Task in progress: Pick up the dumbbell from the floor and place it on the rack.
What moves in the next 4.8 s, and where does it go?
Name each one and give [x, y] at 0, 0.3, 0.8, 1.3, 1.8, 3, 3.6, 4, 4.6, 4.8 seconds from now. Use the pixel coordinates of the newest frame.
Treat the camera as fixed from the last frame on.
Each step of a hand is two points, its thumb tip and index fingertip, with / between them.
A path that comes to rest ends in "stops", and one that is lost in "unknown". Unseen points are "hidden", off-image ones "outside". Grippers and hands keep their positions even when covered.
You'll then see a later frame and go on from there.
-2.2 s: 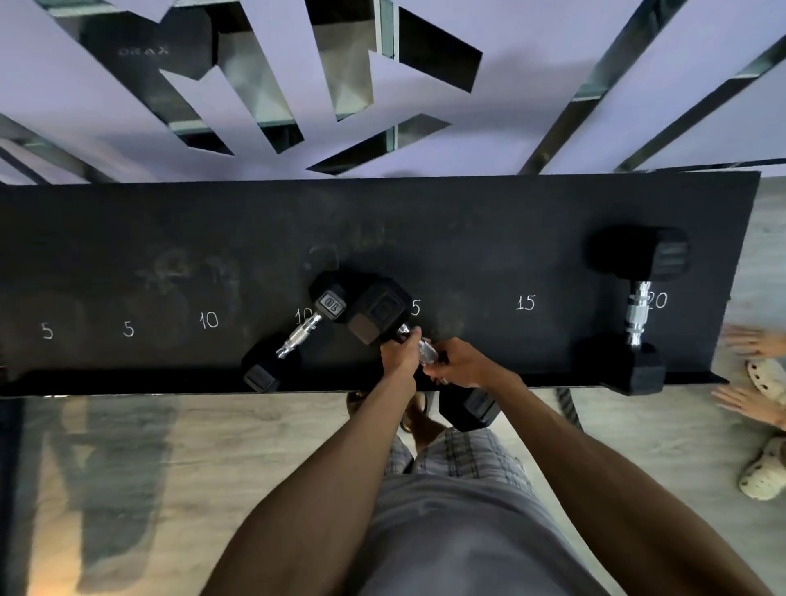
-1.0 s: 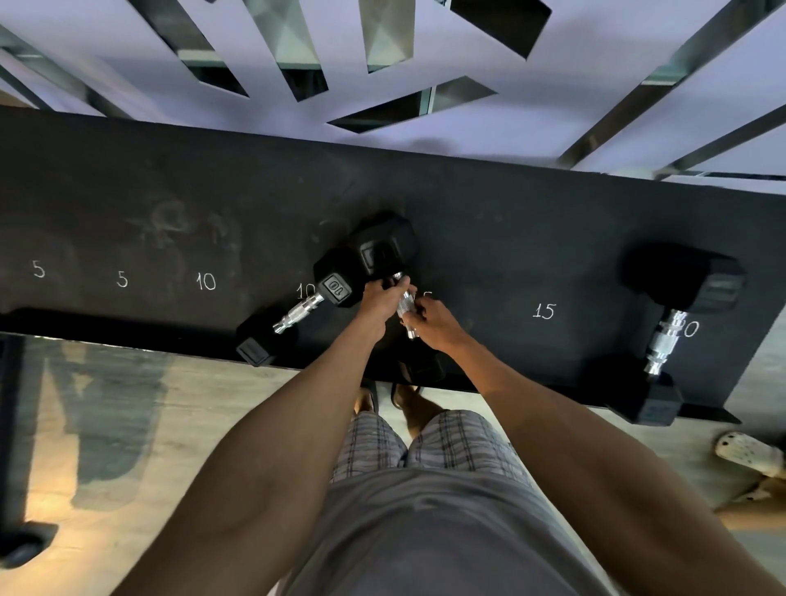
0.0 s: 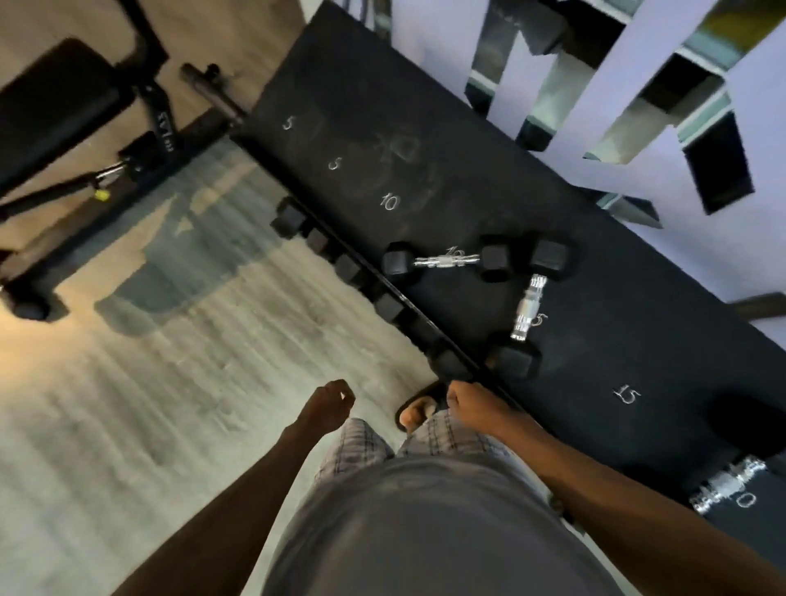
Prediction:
left hand: [347, 398]/[348, 405] [256, 495]/[259, 501] outside outside outside outside outside outside outside outside
right hand: [452, 393]/[453, 401] [373, 428]/[374, 436] [238, 470]/[249, 472] [38, 515]/[54, 515] outside outside outside outside outside outside

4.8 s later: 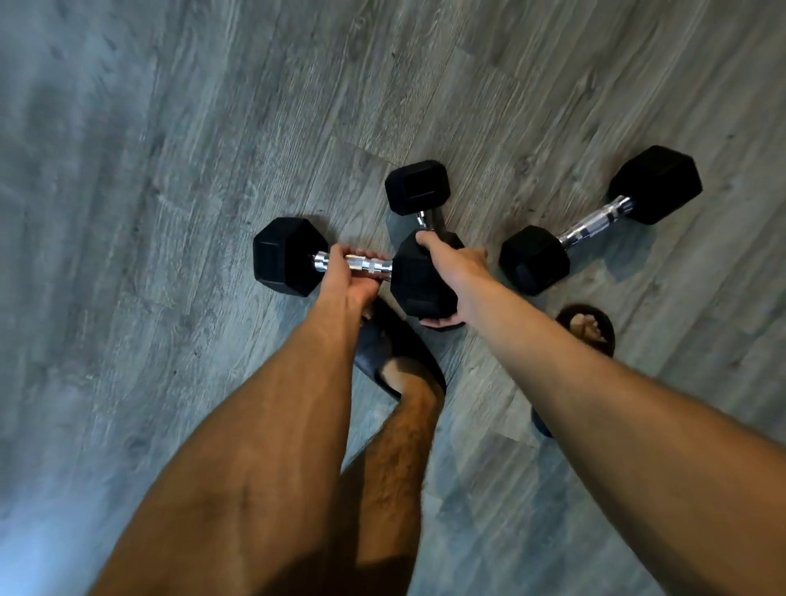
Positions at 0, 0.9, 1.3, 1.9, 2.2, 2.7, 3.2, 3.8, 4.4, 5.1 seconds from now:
large black hex dumbbell: [356, 265] hidden hidden hidden hidden outside outside outside outside outside

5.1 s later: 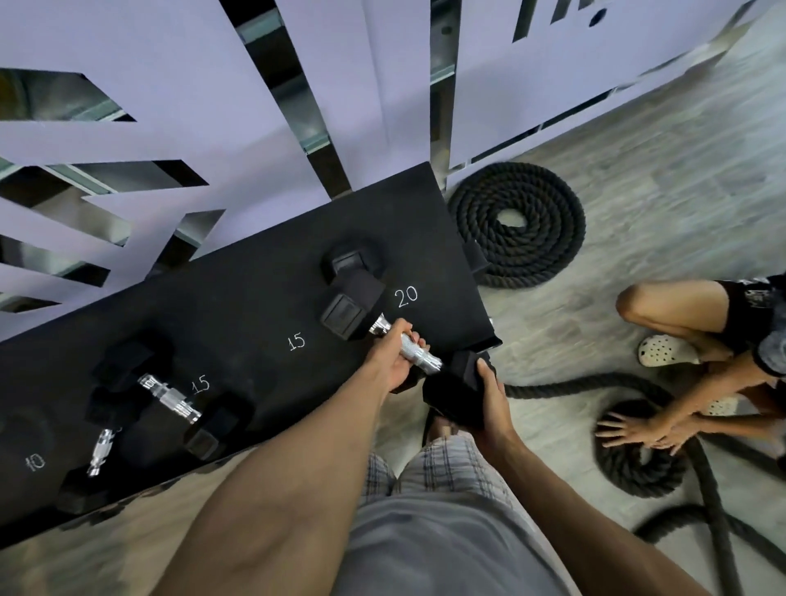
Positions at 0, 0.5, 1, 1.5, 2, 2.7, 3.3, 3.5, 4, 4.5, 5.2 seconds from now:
large black hex dumbbell: [407, 347] [426, 290] [429, 276] [437, 273] [449, 274] [448, 282] [449, 284] [449, 284] [449, 284] hidden hidden
left hand: [415, 330]/[410, 332] [434, 278]/[432, 278] [437, 265]/[434, 264] [447, 263]/[447, 263] [457, 268]/[459, 270] [458, 271]/[457, 278] [430, 310]/[422, 307] [434, 354]/[426, 351] [412, 556]/[402, 560] outside outside
right hand: [474, 359]/[468, 369] [483, 310]/[468, 325] [482, 299]/[473, 324] [478, 309]/[472, 324] [444, 297]/[452, 296] [446, 307]/[450, 306] [473, 336]/[481, 335] [491, 410]/[494, 408] outside outside outside

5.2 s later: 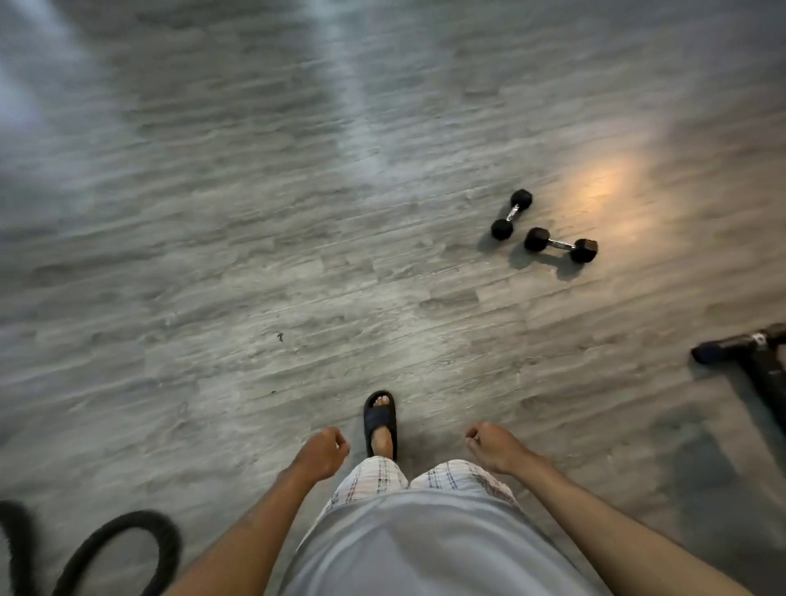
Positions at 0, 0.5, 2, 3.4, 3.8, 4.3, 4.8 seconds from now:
small black hex dumbbell: [512, 214] [512, 214] [512, 214] [518, 203] [556, 172] [613, 149] [673, 203]
left hand: [347, 435]/[344, 442] [402, 291]/[395, 295] [534, 142]/[527, 149] [523, 205]/[522, 205] [561, 177]/[561, 175] [619, 151]/[618, 155] [674, 221]/[677, 216]
right hand: [474, 437]/[473, 448] [504, 312]/[502, 320] [548, 161]/[542, 166] [503, 207]/[514, 218] [537, 172]/[550, 189] [603, 157]/[592, 171] [641, 184]/[645, 220]

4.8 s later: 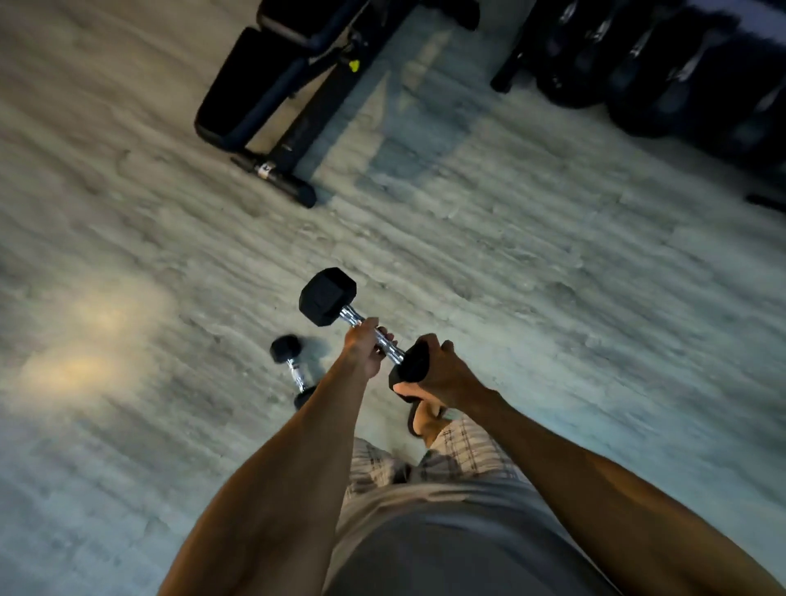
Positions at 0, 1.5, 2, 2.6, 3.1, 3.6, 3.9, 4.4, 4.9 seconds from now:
small black hex dumbbell: [372, 335] outside outside outside outside outside outside outside hidden
left hand: [384, 319]/[385, 322] outside outside outside outside outside outside outside [721, 73]/[713, 77]
right hand: [399, 386]/[422, 348] outside/[698, 9] outside outside outside outside outside outside/[767, 7] [654, 89]/[650, 93]

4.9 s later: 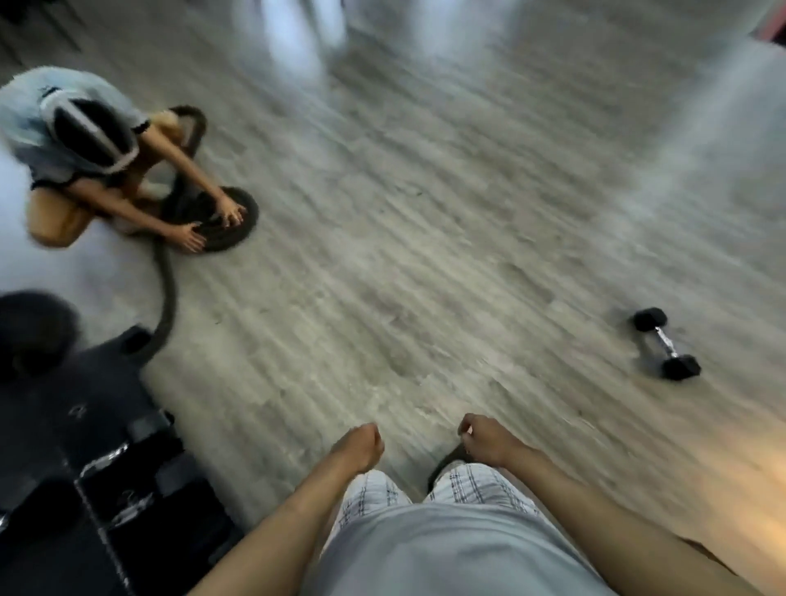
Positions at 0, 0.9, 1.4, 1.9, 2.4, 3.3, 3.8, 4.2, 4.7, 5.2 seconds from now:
medium black hex dumbbell: [666, 343] [666, 343] [666, 343] [666, 343] [666, 343] [677, 336] [734, 266] [729, 216] [626, 197] [495, 214]
left hand: [381, 438]/[377, 444] [550, 275]/[547, 277] [653, 251]/[642, 254] [736, 289]/[727, 291] [684, 320]/[667, 324] [681, 309]/[650, 313] [725, 233]/[682, 248] [702, 180]/[650, 211] [584, 179]/[561, 235] [462, 219]/[468, 270]
right hand: [466, 435]/[461, 437] [660, 356]/[650, 362] [735, 319]/[726, 324] [765, 322]/[756, 324] [688, 334]/[691, 336] [665, 334]/[668, 339] [727, 264]/[723, 268] [712, 215]/[714, 221] [610, 213]/[605, 213] [494, 233]/[483, 230]

